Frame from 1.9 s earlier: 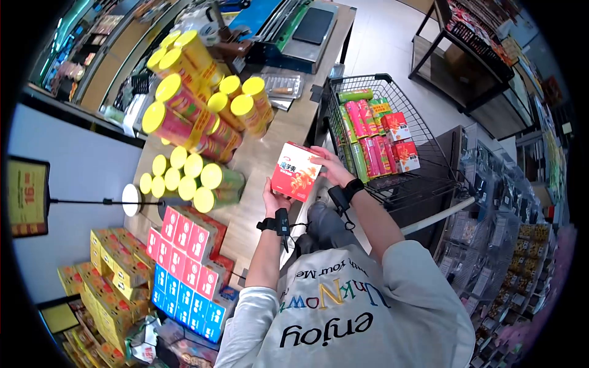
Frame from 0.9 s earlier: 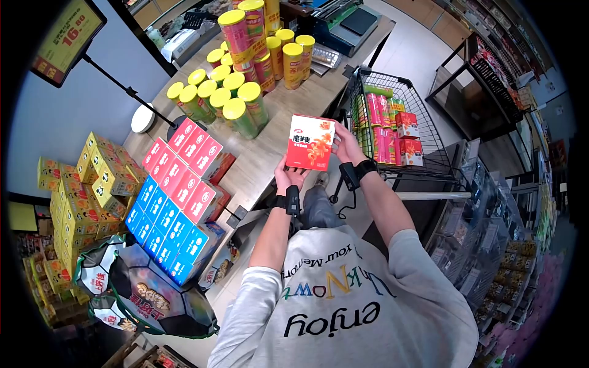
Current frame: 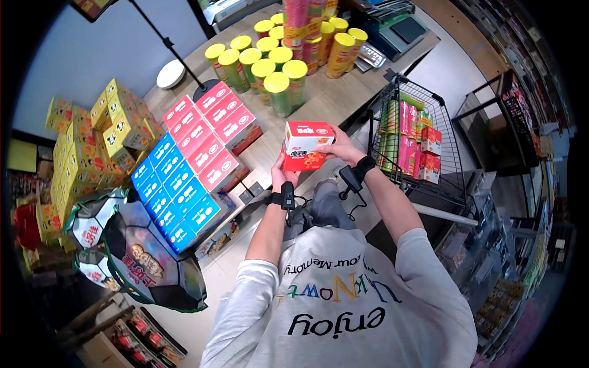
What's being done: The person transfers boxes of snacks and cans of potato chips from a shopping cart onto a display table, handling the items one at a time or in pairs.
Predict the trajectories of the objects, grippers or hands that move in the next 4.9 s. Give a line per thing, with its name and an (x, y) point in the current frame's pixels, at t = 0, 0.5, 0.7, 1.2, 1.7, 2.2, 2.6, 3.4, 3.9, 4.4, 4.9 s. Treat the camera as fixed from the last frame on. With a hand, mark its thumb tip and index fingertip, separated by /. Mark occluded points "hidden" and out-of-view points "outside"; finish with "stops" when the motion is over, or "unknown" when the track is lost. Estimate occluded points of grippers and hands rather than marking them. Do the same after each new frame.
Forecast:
red and white snack box: (307, 145) (248, 142) stops
red and white snack box: (429, 167) (429, 167) (429, 167) (429, 167) (429, 167) (430, 169) (425, 152) (365, 116) (337, 142) (332, 151) (327, 155)
left hand: (280, 151)/(288, 146) (253, 167)/(252, 162) (268, 159)/(268, 154) (382, 114)/(381, 116) (422, 119)/(419, 121) (415, 122)/(412, 124) (417, 114)/(413, 117) (344, 118)/(351, 117) (311, 146)/(322, 143) (305, 154)/(316, 151) (300, 159)/(311, 154)
right hand: (318, 145)/(322, 125) (264, 143)/(262, 120) (275, 139)/(272, 122) (416, 124)/(415, 122) (432, 162)/(422, 164) (431, 175)/(424, 173) (429, 162)/(422, 157) (383, 100)/(376, 102) (367, 120)/(354, 121) (363, 129)/(351, 129) (356, 133)/(345, 133)

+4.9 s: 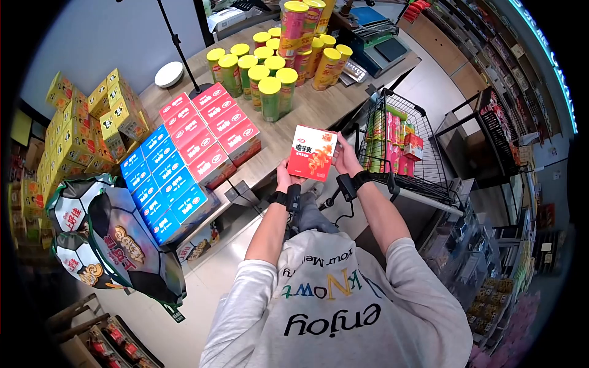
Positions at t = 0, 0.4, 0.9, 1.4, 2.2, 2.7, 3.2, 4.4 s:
red and white snack box: (312, 153) (268, 168) (222, 182) stops
red and white snack box: (413, 147) (413, 147) (413, 147) (413, 147) (416, 145) (410, 152) (400, 126) (319, 131)
left hand: (287, 156)/(297, 153) (247, 177)/(252, 172) (216, 201)/(223, 197) (283, 161)/(288, 159) (400, 120)/(398, 121) (398, 124)/(393, 125) (393, 114)/(388, 117) (296, 136)/(306, 133)
right hand: (339, 131)/(329, 133) (275, 167)/(276, 147) (230, 185)/(227, 159) (308, 137)/(306, 130) (418, 143)/(414, 143) (411, 148)/(406, 151) (407, 129)/(402, 128) (343, 105)/(335, 110)

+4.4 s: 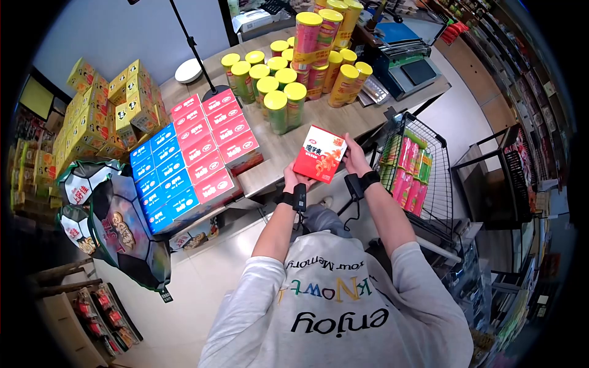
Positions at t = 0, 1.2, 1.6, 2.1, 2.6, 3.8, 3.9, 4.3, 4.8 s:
red and white snack box: (320, 154) (255, 170) (249, 167) stops
black wire shopping cart: (414, 177) (414, 177) (414, 177) (414, 177) (416, 187) (452, 157) (453, 157) (457, 164) (460, 166)
left hand: (295, 156)/(307, 154) (243, 187)/(253, 186) (253, 189)/(253, 183) (329, 182)/(332, 179) (398, 213)/(396, 203) (446, 159)/(445, 161) (450, 163)/(448, 164) (460, 190)/(455, 184) (430, 165)/(428, 164)
right hand: (348, 131)/(340, 134) (265, 176)/(264, 149) (264, 171)/(266, 151) (379, 172)/(385, 165) (427, 233)/(434, 234) (464, 178)/(463, 178) (467, 180)/(466, 180) (476, 190)/(477, 189) (456, 174)/(461, 170)

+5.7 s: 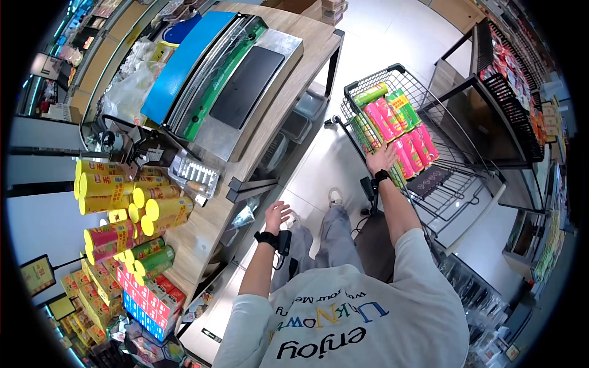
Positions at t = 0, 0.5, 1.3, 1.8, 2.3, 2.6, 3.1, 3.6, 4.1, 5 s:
black wire shopping cart: (414, 147) (418, 130) (411, 151) (367, 178) stops
light green potato chip can: (368, 132) (368, 132) (368, 132) (348, 181) (339, 208) (318, 219) (229, 281) (202, 298) (172, 307) (124, 275)
left hand: (282, 204)/(283, 200) (313, 182)/(313, 179) (354, 157)/(353, 155) (320, 178)/(316, 177) (301, 207)/(300, 205) (296, 232)/(293, 227) (223, 291)/(237, 282) (201, 310)/(214, 302) (174, 316)/(182, 308) (127, 281)/(118, 274)
right hand: (372, 152)/(386, 139) (376, 131)/(387, 121) (376, 164)/(375, 165) (349, 181)/(345, 187) (344, 201)/(341, 205) (320, 209)/(325, 202) (210, 281)/(215, 268) (183, 304)/(185, 290) (158, 327)/(154, 307) (120, 291)/(109, 276)

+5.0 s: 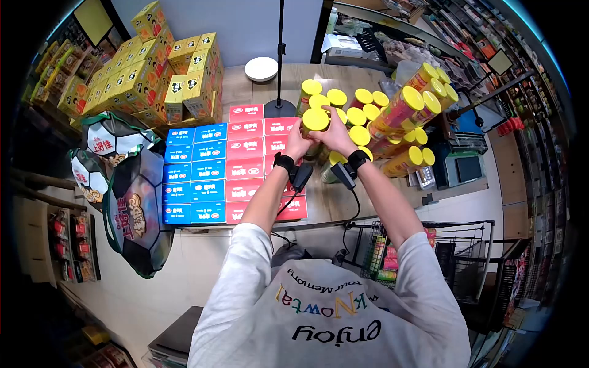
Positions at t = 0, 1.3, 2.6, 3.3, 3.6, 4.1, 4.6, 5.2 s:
green potato chip can twin pack: (342, 166) (337, 177) (372, 188) (379, 231) (376, 231) (360, 185) (349, 166) (344, 164)
left hand: (319, 137)/(311, 117) (345, 181)/(339, 178) (363, 177)/(367, 177) (372, 240)/(377, 238) (374, 241)/(373, 236) (361, 206)/(350, 187) (344, 178)/(336, 163) (343, 177)/(334, 163)
right hand: (312, 131)/(323, 107) (356, 181)/(367, 166) (397, 185)/(395, 175) (408, 232)/(403, 223) (405, 232)/(399, 225) (372, 197)/(384, 174) (356, 173)/(369, 153) (357, 174)/(370, 156)

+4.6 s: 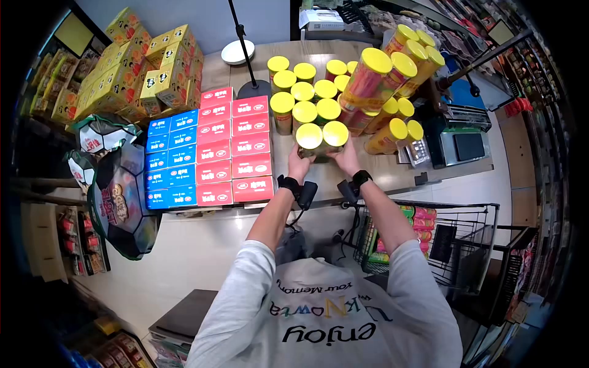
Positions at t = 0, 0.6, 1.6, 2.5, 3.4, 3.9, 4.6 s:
light green potato chip can: hidden hidden (391, 239) (389, 237) (347, 211) (334, 205) (283, 152)
left hand: (315, 156)/(307, 140) (314, 155)/(304, 140) (380, 238)/(379, 236) (368, 242)/(366, 240) (328, 215)/(338, 215) (324, 211)/(329, 205) (292, 164)/(281, 140)
right hand: (326, 150)/(340, 127) (329, 151)/(343, 130) (384, 252)/(383, 250) (387, 245)/(381, 247) (376, 193)/(361, 186) (353, 188)/(344, 180) (287, 184)/(302, 160)

